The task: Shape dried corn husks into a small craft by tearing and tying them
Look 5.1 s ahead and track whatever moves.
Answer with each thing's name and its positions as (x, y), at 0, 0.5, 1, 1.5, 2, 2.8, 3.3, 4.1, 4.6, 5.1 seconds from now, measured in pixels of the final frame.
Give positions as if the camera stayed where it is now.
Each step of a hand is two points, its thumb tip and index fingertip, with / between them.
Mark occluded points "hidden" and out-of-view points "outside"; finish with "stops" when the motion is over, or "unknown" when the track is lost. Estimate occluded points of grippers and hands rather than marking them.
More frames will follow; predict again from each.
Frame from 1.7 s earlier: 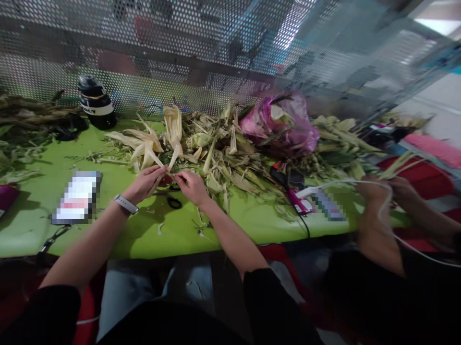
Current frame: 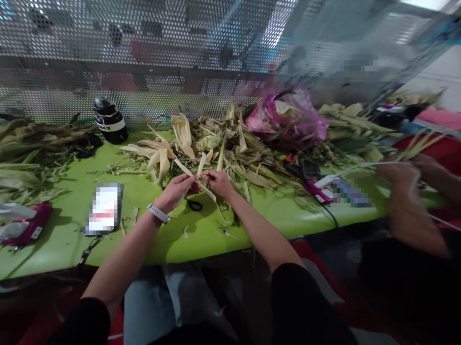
pale corn husk strips: (197, 179) (193, 178) (190, 179) (191, 179) (190, 181) (187, 175) (193, 185) (193, 179) stops
left hand: (200, 176)/(198, 181) (195, 174)/(193, 181) (193, 174)/(192, 180) (194, 176)/(193, 181) (190, 173)/(192, 180) (191, 173)/(188, 180) (201, 189)/(197, 187) (196, 181)/(191, 183) (198, 184)/(199, 177) (201, 181)/(196, 182)
right hand: (202, 176)/(201, 180) (202, 176)/(202, 181) (200, 178)/(200, 182) (199, 179)/(199, 183) (199, 179)/(198, 183) (198, 182)/(196, 184) (196, 185)/(199, 184) (198, 181)/(198, 183) stops

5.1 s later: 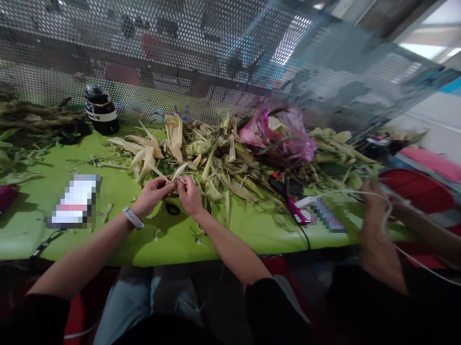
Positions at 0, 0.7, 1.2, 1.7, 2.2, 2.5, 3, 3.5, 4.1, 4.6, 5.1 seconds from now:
pale corn husk strips: (174, 180) (171, 178) (172, 179) (164, 181) (170, 181) (174, 178) (166, 174) (169, 180) (175, 181) stops
left hand: (178, 184)/(175, 184) (173, 180)/(167, 183) (175, 185)/(173, 177) (167, 179)/(157, 172) (171, 192)/(173, 187) (172, 185)/(174, 180) (166, 173)/(163, 170) (167, 180)/(167, 175) (176, 187)/(172, 180) (171, 181)/(167, 177) (175, 184)/(170, 181)

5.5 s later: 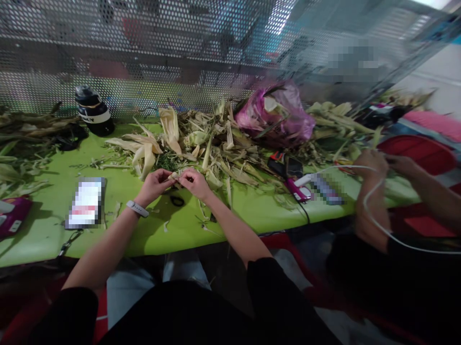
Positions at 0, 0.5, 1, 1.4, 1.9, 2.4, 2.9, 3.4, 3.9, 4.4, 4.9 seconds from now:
left hand: (179, 182)/(174, 179) (178, 185)/(173, 179) (178, 186)/(173, 179) (177, 185)/(171, 177) (179, 189)/(173, 181) (179, 188)/(174, 182) (179, 187)/(174, 181) (178, 181)/(177, 178) (183, 191)/(178, 183) stops

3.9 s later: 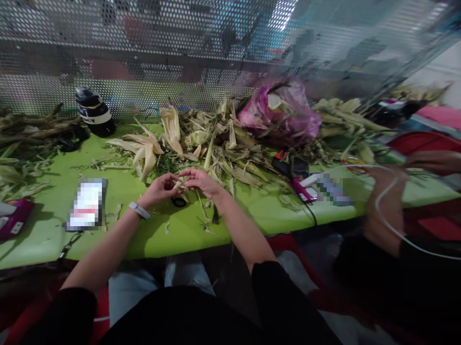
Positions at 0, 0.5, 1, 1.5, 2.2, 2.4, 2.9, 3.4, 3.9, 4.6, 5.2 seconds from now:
left hand: (184, 193)/(180, 184) (181, 188)/(172, 180) (182, 190)/(174, 182) (179, 187)/(173, 182) (181, 188)/(176, 178) (181, 189)/(175, 179) (182, 190)/(177, 180) (182, 192)/(178, 183) (181, 190)/(180, 175) (180, 182)/(177, 178) (177, 179)/(173, 178)

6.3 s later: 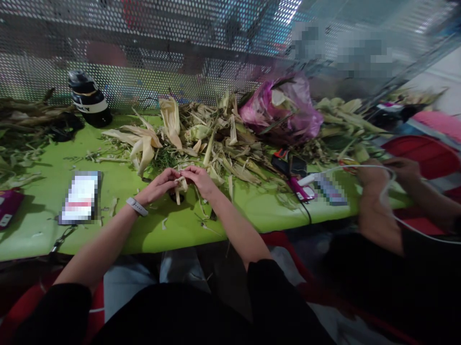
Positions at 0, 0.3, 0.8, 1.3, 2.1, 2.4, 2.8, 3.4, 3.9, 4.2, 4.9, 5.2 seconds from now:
pale corn husk strips: (180, 184) (178, 183) (180, 184) (175, 178) (180, 183) (181, 187) (182, 179) (182, 181) (179, 177) (179, 172) (178, 176) (174, 171)
left hand: (179, 183)/(179, 179) (175, 181)/(179, 183) (181, 181)/(185, 191) (178, 174)/(180, 182) (185, 183)/(179, 193) (186, 186)/(177, 197) (180, 176)/(182, 174) (178, 174)/(177, 171) (174, 170)/(173, 171) (182, 177)/(181, 180) (182, 178)/(180, 185) (172, 167)/(170, 179)
right hand: (179, 172)/(182, 176) (178, 172)/(178, 174) (183, 165)/(183, 169) (177, 173)/(186, 183) (180, 171)/(178, 176) (178, 175)/(177, 180) (187, 163)/(185, 168) (174, 183)/(176, 179) (178, 175)/(179, 175) (182, 167)/(181, 172) stops

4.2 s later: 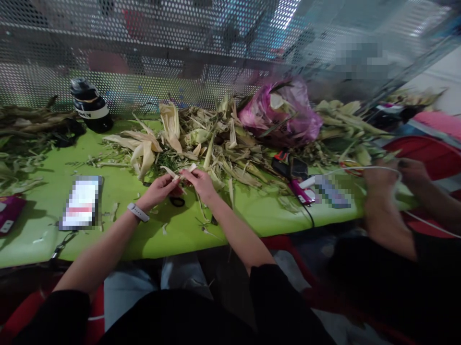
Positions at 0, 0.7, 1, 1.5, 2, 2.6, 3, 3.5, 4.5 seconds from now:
pale corn husk strips: (179, 176) (178, 180) (174, 175) (173, 177) (178, 186) (176, 182) (175, 183) (178, 173) (181, 176)
left hand: (183, 181)/(182, 184) (183, 182)/(181, 190) (172, 171)/(170, 183) (177, 177)/(172, 186) (187, 195)/(179, 202) (182, 181)/(181, 191) (178, 180)/(175, 192) (176, 177)/(176, 169) (178, 175)/(178, 182)
right hand: (182, 171)/(182, 177) (183, 170)/(184, 176) (180, 171)/(180, 185) (174, 185)/(180, 192) (176, 181)/(176, 182) (182, 173)/(187, 186) (184, 171)/(191, 183) (176, 180)/(176, 179) (187, 168)/(186, 178)

